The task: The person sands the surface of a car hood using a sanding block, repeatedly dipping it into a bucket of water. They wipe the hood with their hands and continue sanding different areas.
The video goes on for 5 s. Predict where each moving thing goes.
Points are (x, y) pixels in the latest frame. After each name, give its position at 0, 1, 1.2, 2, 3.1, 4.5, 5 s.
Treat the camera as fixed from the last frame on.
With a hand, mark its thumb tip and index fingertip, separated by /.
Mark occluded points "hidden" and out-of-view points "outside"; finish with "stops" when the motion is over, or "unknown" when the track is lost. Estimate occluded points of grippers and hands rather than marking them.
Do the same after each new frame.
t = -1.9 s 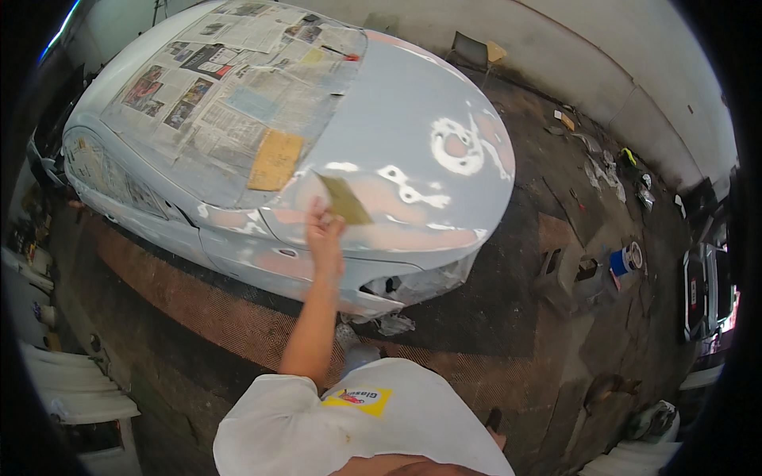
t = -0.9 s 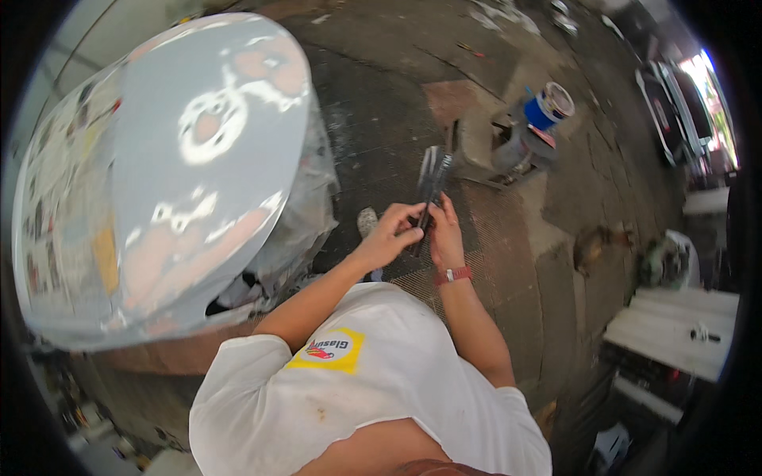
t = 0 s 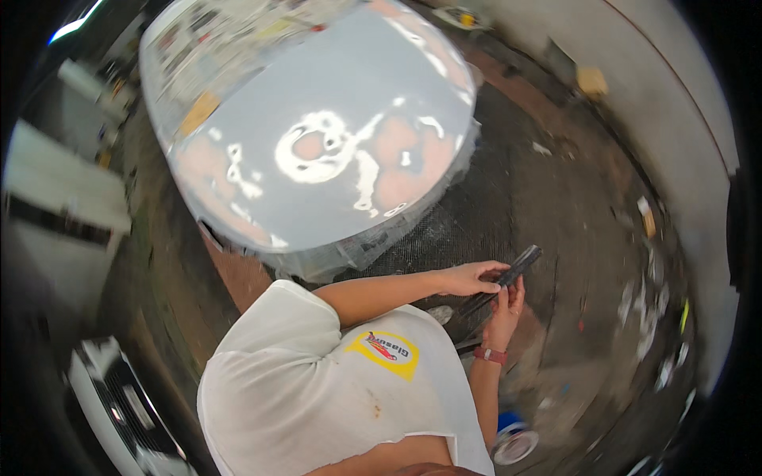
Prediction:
yellow-backed sandpaper sheet: hidden hidden hidden hidden (475, 17) hidden (479, 106)
long black sanding block: (501, 281) (582, 136) (582, 112) (556, 52) (478, 11) (489, 67) (485, 64)
left hand: (499, 289)/(510, 269) (585, 130)/(580, 126) (585, 109)/(578, 104) (558, 47)/(545, 49) (472, 8)/(470, 11) (467, 93)/(457, 94) (475, 103)/(472, 111)
right hand: (503, 286)/(517, 274) (583, 137)/(588, 131) (584, 113)/(588, 107) (560, 53)/(556, 45) (479, 10)/(472, 8) (491, 63)/(491, 67) (486, 59)/(488, 65)

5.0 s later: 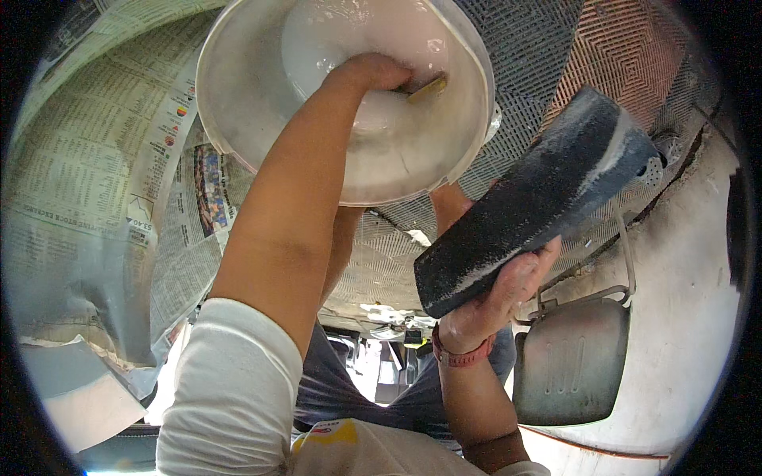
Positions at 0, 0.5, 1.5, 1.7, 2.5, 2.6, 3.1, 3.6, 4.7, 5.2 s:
yellow-backed sandpaper sheet: (426, 88) (425, 36) hidden hidden hidden hidden hidden hidden hidden hidden
long black sanding block: (533, 202) (520, 193) (523, 183) (522, 179) (519, 172) (526, 178) (524, 175) (512, 177) (595, 386) (618, 401)
bunch of wet black sandpaper pieces: hidden (369, 96) (408, 89) (399, 80) (392, 57) (390, 53) (382, 30) (352, 41) (378, 87) (378, 87)
left hand: (418, 78)/(403, 68) (400, 52)/(407, 83) (366, 45)/(359, 47) (378, 62)/(368, 58) (378, 60)/(375, 63) (375, 37)/(385, 45) (359, 3)/(419, 18) (321, 10)/(384, 8) (48, 311)/(108, 372) unknown
right hand: (534, 262)/(539, 204) (529, 240)/(532, 191) (527, 235)/(529, 183) (535, 231)/(532, 183) (530, 227)/(535, 180) (531, 230)/(532, 182) (526, 229)/(534, 181) (511, 233)/(523, 177) (561, 414)/(609, 370) (614, 413)/(641, 386)

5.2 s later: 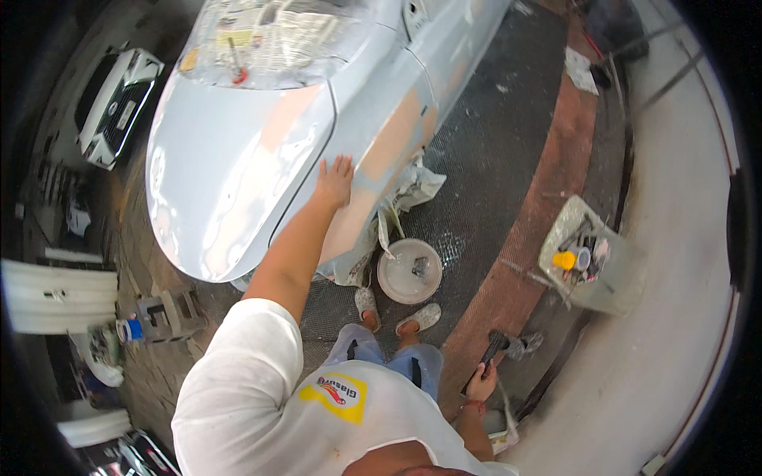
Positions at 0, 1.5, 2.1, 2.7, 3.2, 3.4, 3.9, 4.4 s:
long black sanding block: (483, 362) (303, 419) (289, 402) (258, 356) (260, 320) (263, 313) (270, 295) (271, 300)
left hand: (347, 189)/(352, 162) (308, 422)/(302, 425) (291, 398)/(287, 395) (263, 360)/(258, 359) (256, 331)/(250, 323) (257, 326)/(249, 316) (270, 306)/(262, 290) (265, 314)/(261, 300)
right hand: (483, 363)/(493, 357) (437, 329)/(447, 320) (364, 323)/(374, 304) (459, 399)/(467, 399) (454, 384)/(459, 385) (449, 384)/(454, 385) (442, 387)/(445, 387) (426, 391)/(431, 390)

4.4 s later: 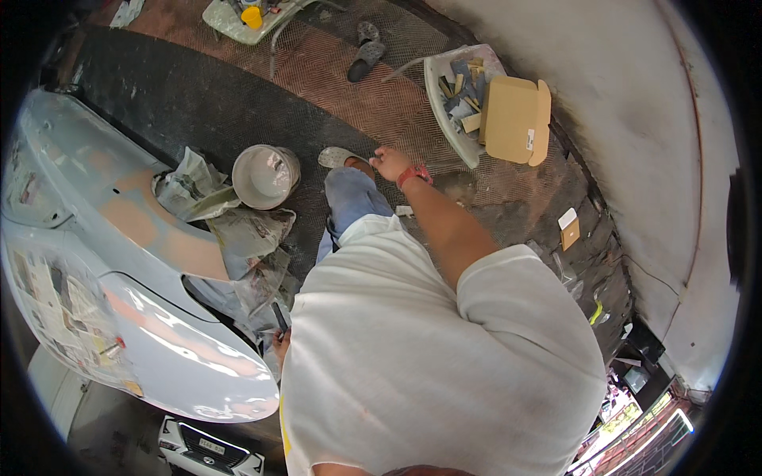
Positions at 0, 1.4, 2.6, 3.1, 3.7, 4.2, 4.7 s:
long black sanding block: (280, 320) (453, 310) (398, 370) (372, 400) (334, 437) (284, 438) (238, 436)
left hand: (289, 328)/(285, 329) (444, 312)/(456, 306) (400, 377)/(392, 366) (362, 404)/(366, 395) (327, 437)/(332, 431) (278, 438)/(284, 434) (233, 436)/(240, 434)
right hand: (370, 160)/(377, 152) (274, 198)/(269, 184) (297, 398)/(294, 396) (277, 404)/(273, 400) (264, 399)/(260, 392) (214, 409)/(211, 403) (212, 403)/(212, 397)

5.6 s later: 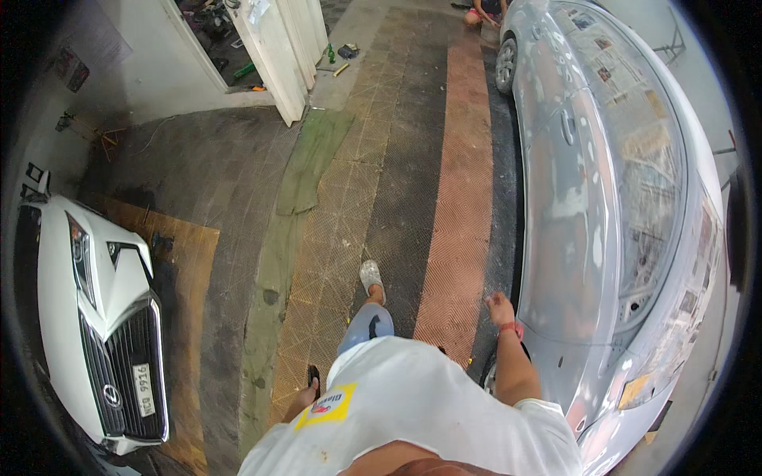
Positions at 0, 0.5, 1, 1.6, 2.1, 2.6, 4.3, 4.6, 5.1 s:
long black sanding block: (313, 382) (285, 184) (322, 171) (322, 59) (372, 1) outside (370, 36) (375, 34) (374, 32)
folded yellow-backed sandpaper strip: (341, 69) (341, 69) (341, 69) (341, 69) (341, 69) (341, 69) (370, 49) (374, 42) (373, 41)
left hand: (313, 371)/(320, 386) (294, 174)/(283, 193) (327, 158)/(328, 181) (322, 54)/(328, 62) outside/(376, 3) outside/(372, 6) (366, 41)/(367, 44) (369, 38)/(372, 41) (365, 51)/(361, 53)
right hand: (489, 302)/(495, 299) (470, 288)/(470, 293) (490, 119)/(496, 125) (456, 99)/(456, 103) (410, 9)/(412, 12) outside (369, 34)/(371, 38) stops

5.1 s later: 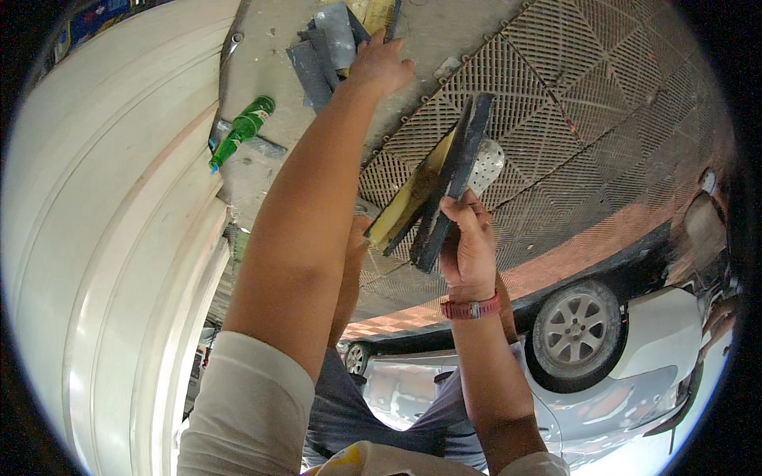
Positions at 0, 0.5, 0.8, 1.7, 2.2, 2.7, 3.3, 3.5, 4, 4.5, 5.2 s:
long black sanding block: (454, 182) (448, 185) (452, 186) outside outside (296, 464) (277, 437) (279, 440) (272, 422) (270, 407) (283, 402)
white-speckled sanding block: (392, 21) (370, 59) (330, 87) outside outside (312, 466) (291, 436) (288, 440) (280, 429) (276, 416) (287, 409)
left hand: (408, 63)/(392, 39) (352, 59)/(340, 53) (321, 84)/(312, 71) (329, 451)/(310, 427) outside (301, 461)/(296, 446) (292, 423)/(289, 419) (290, 428)/(285, 424) (284, 420)/(282, 419) (279, 409)/(280, 408) (290, 403)/(291, 403)
right hand: (444, 201)/(444, 181) (440, 201)/(441, 183) (447, 205)/(445, 186) outside outside (299, 471)/(297, 460) (275, 440)/(282, 435) (276, 442)/(282, 438) (271, 424)/(275, 420) (268, 409)/(273, 405) (281, 403)/(285, 401)

